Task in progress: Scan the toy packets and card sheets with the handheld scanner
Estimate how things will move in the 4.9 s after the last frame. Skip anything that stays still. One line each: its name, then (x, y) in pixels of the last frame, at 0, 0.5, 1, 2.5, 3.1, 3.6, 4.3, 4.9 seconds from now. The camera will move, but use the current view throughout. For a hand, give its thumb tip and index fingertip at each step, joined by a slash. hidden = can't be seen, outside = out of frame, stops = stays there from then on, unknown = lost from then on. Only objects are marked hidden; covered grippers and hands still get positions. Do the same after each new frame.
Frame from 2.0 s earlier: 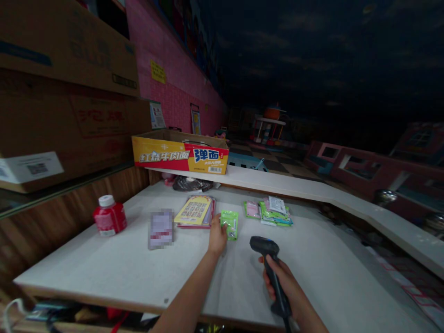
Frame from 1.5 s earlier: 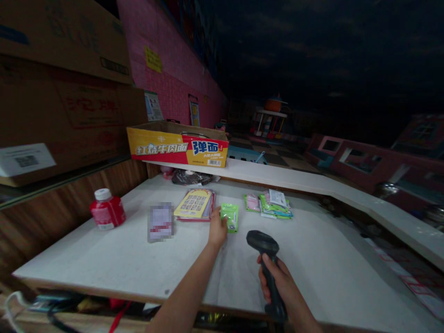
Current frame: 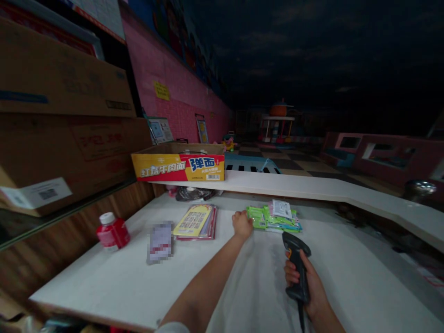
black handheld barcode scanner: (298, 263) (298, 266) (292, 270) (283, 281) (313, 271) (310, 270) (312, 274) (307, 272)
yellow card sheet: (192, 221) (195, 222) (190, 224) (223, 228) (257, 250) (263, 240) stops
purple card sheet: hidden hidden (194, 221) (194, 221) (194, 221) (194, 221) (194, 225) (208, 227)
left hand: (250, 219)/(247, 214) (184, 227)/(181, 223) (191, 228)/(187, 226) (215, 243)/(213, 237) (241, 237)/(245, 229) (265, 266)/(267, 253) (188, 233)/(177, 228) (207, 238)/(206, 238)
right hand: (298, 250)/(290, 255) (297, 253)/(291, 258) (287, 252)/(282, 259) (284, 268)/(273, 272) (319, 260)/(307, 261) (317, 259)/(306, 261) (314, 265)/(305, 264) (308, 261)/(300, 263)

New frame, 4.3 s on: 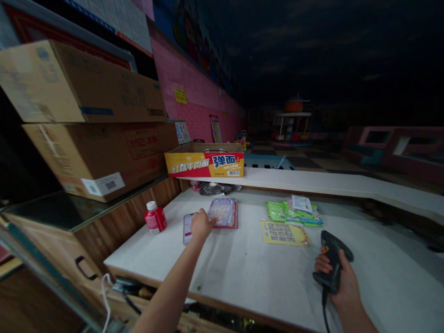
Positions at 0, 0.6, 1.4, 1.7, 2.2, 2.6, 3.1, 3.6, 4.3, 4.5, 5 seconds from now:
black handheld barcode scanner: (332, 259) (328, 257) (279, 270) (283, 267) (336, 257) (335, 254) (336, 255) (334, 257) (333, 257) (332, 255) (291, 262)
purple card sheet: (221, 212) (235, 212) (240, 212) (240, 213) (248, 218) (276, 231) (282, 233) stops
light blue card sheet: hidden (219, 210) (219, 210) (219, 210) (219, 210) (219, 210) (219, 210) (219, 210) (219, 211) (232, 208) (236, 211)
left hand: (215, 219)/(205, 215) (232, 223)/(232, 223) (234, 228)/(237, 228) (235, 227)/(237, 225) (240, 227)/(238, 222) (265, 216)/(262, 215) (276, 248)/(276, 235) (254, 223)/(254, 217) (215, 215)/(209, 214) (229, 217)/(228, 216) (231, 224)/(232, 221)
right hand: (335, 250)/(326, 250) (329, 247)/(321, 249) (271, 258)/(271, 267) (277, 254)/(274, 261) (337, 245)/(329, 247) (338, 244)/(329, 246) (337, 244)/(329, 246) (334, 248)/(328, 249) (333, 248)/(326, 248) (331, 246)/(325, 247) (284, 250)/(281, 252)

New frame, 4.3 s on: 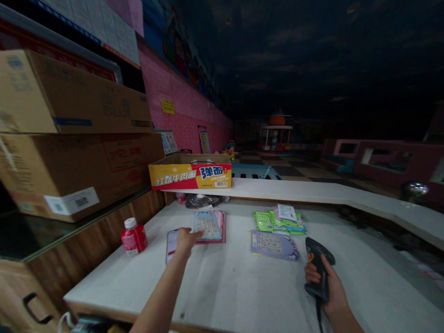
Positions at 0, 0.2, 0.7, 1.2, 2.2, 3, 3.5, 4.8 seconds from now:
black handheld barcode scanner: (319, 265) (318, 264) (280, 275) (263, 281) (325, 269) (327, 267) (327, 267) (302, 273)
light blue card sheet: (207, 226) (221, 221) (225, 224) (227, 223) (238, 231) (274, 241) stops
left hand: (203, 230)/(196, 229) (218, 231)/(216, 231) (219, 239)/(220, 236) (219, 239)/(221, 237) (229, 236)/(227, 233) (270, 255)/(265, 240) (258, 240)/(255, 231) unknown
right hand: (318, 256)/(312, 257) (316, 254)/(311, 256) (273, 263)/(270, 266) (254, 272)/(255, 281) (328, 255)/(318, 258) (330, 254)/(321, 256) (326, 257)/(319, 259) (296, 258)/(291, 265)

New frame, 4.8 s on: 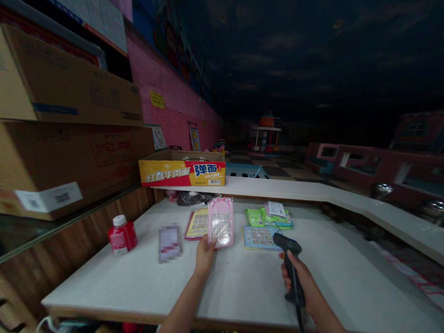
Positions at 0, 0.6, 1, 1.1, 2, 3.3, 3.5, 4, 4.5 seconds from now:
black handheld barcode scanner: (291, 263) (259, 280) (259, 277) (274, 269) (314, 258) (314, 261) (314, 262) (312, 261) (271, 276)
pink card sheet: hidden (221, 222) (222, 221) (222, 223) (259, 235) (268, 236) stops
yellow card sheet: (198, 223) (198, 223) (198, 223) (198, 223) (198, 223) (198, 223) (203, 225) (216, 226) (219, 223)
right hand: (286, 249)/(281, 256) (251, 269)/(251, 279) (254, 264)/(252, 271) (272, 256)/(265, 260) (317, 248)/(310, 253) (313, 253)/(309, 255) (313, 254)/(308, 255) (311, 253)/(306, 255) (264, 264)/(261, 269)

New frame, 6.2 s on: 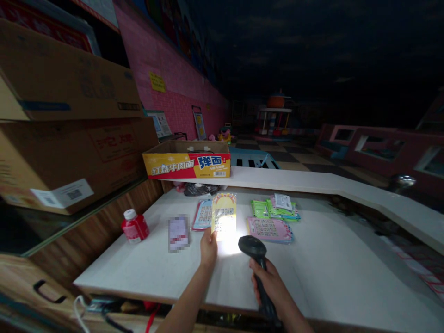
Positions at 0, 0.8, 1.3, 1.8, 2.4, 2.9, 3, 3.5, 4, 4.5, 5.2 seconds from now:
black handheld barcode scanner: (259, 269) (286, 257) (314, 261) (312, 258) (314, 262) (313, 263) (313, 264) (298, 256) (260, 268) (259, 267) (254, 259)
yellow card sheet: (224, 216) (226, 216) (259, 232) (267, 232) stops
light blue card sheet: (203, 214) (203, 214) (203, 214) (203, 214) (203, 214) (207, 216) (208, 217) (220, 212) (224, 214) stops
left hand: (216, 232)/(217, 231) (219, 229)/(219, 225) (245, 213)/(244, 217) (263, 249)/(263, 234) (252, 232)/(250, 221) (205, 226)/(190, 218) (203, 227)/(189, 218) (217, 225)/(214, 225) (219, 228)/(219, 230) stops
right hand: (250, 258)/(252, 267) (284, 246)/(277, 253) (319, 250)/(308, 253) (317, 250)/(308, 253) (316, 253)/(308, 255) (313, 256)/(308, 258) (313, 256)/(307, 258) (296, 247)/(289, 250) (247, 259)/(250, 263) (245, 257)/(249, 263) (241, 256)/(244, 263)

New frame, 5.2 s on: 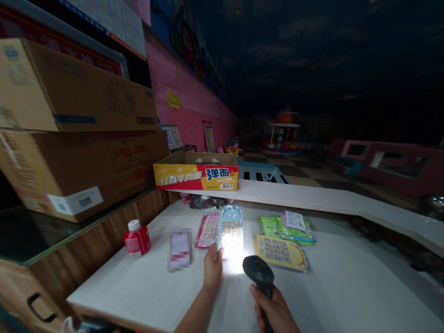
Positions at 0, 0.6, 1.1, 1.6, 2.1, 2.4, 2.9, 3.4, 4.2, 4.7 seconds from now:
black handheld barcode scanner: (264, 289) (273, 281) (325, 292) (329, 288) (332, 291) (332, 290) (332, 293) (330, 294) (273, 294) (269, 293)
light blue card sheet: (231, 232) (230, 232) (236, 231) (270, 245) (274, 247) (284, 251) stops
pink card sheet: (209, 230) (209, 230) (209, 230) (209, 230) (209, 230) (209, 230) (209, 230) (213, 234) (234, 228) (234, 229)
left hand: (223, 248)/(224, 249) (224, 248)/(224, 247) (228, 246)/(225, 243) (251, 237)/(246, 238) (263, 252)/(258, 237) (270, 262)/(272, 250) (228, 237)/(226, 229) (212, 244)/(198, 234) (228, 244)/(226, 239) (226, 246)/(228, 241)
right hand: (249, 284)/(252, 292) (263, 274)/(264, 288) (327, 280)/(317, 279) (334, 278)/(323, 277) (335, 280)/(324, 278) (335, 280)/(323, 277) (334, 286)/(324, 282) (332, 285)/(323, 281) (261, 277)/(263, 284) (256, 278)/(261, 294)

